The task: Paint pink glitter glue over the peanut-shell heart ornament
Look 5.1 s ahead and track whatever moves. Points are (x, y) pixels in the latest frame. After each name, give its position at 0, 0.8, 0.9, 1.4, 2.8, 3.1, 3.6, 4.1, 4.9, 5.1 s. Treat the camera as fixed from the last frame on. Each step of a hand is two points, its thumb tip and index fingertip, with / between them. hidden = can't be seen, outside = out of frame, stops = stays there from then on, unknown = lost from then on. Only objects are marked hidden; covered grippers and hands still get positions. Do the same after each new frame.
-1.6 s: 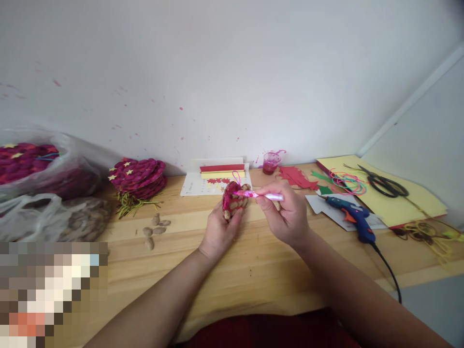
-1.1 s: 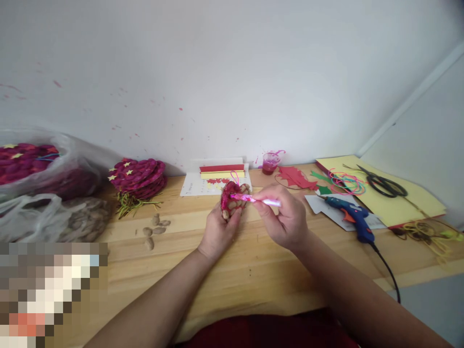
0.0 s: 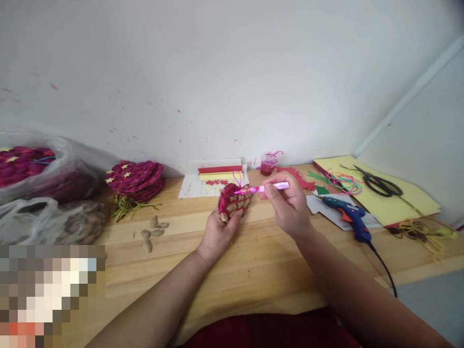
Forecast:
left hand: (244, 210)/(249, 201) (248, 210)/(250, 198) (247, 209)/(249, 197) (244, 208)/(249, 205) (245, 209)/(248, 197) (244, 209)/(247, 202) (244, 209)/(239, 221) (247, 212)/(241, 224) (245, 209)/(239, 221) (245, 209)/(238, 221)

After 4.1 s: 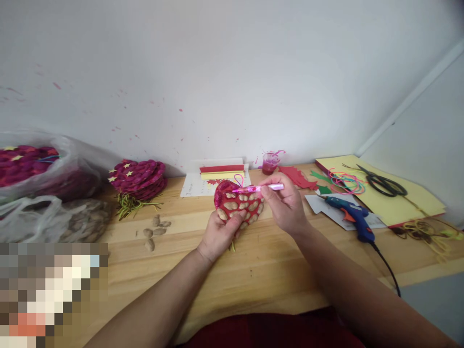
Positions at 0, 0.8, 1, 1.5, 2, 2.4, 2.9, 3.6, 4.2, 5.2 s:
pink and white brush pen: (258, 189) (255, 191) (257, 189) (254, 191) (262, 186) (266, 183) (278, 154) (276, 156) (263, 180) (254, 197)
right hand: (262, 186)/(262, 188) (259, 188)/(259, 188) (260, 187)/(260, 188) (258, 186)/(260, 188) (266, 179)/(269, 186) (272, 176)/(274, 180) (277, 149)/(281, 152) (275, 150)/(278, 153) (268, 169)/(272, 175) (256, 196)/(256, 195)

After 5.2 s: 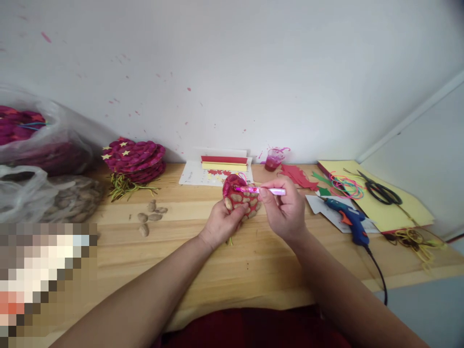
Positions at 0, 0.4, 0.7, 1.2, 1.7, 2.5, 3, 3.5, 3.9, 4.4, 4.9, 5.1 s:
right hand: (262, 190)/(262, 189) (262, 190)/(262, 188) (261, 190)/(261, 189) (264, 189)/(263, 187) (264, 186)/(264, 186) (266, 185)/(266, 184) (264, 186)/(263, 184) (269, 182)/(268, 183) (267, 185)/(265, 184) stops

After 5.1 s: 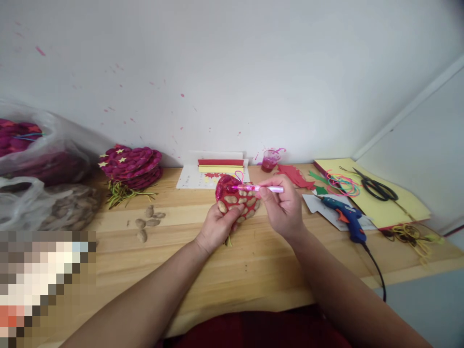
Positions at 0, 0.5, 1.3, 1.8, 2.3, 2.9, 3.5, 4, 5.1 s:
left hand: (246, 205)/(240, 216) (244, 203)/(241, 208) (245, 203)/(242, 208) (245, 203)/(240, 211) (246, 204)/(242, 211) (248, 203)/(248, 208) (247, 203)/(245, 210) (245, 204)/(242, 209) (246, 205)/(245, 204)
right hand: (262, 188)/(261, 186) (263, 187)/(262, 186) (263, 188)/(263, 186) (262, 188)/(261, 187) (265, 187)/(263, 185) (264, 189)/(263, 187) (266, 187)/(265, 186) (264, 188)/(263, 187) (255, 195)/(255, 196)

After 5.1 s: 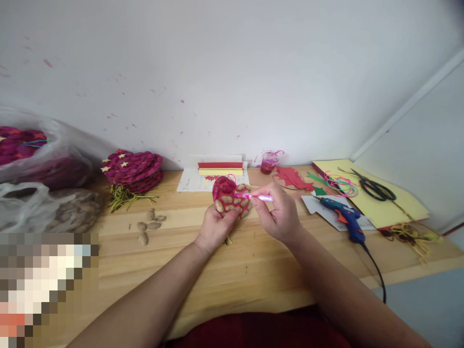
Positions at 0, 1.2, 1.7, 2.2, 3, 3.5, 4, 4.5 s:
pink and white brush pen: (254, 196) (251, 195) (256, 191) (260, 187) (258, 188) stops
right hand: (253, 197)/(253, 198) (253, 196)/(253, 197) (260, 189)/(260, 190) (264, 180)/(266, 185) (263, 183)/(264, 187) stops

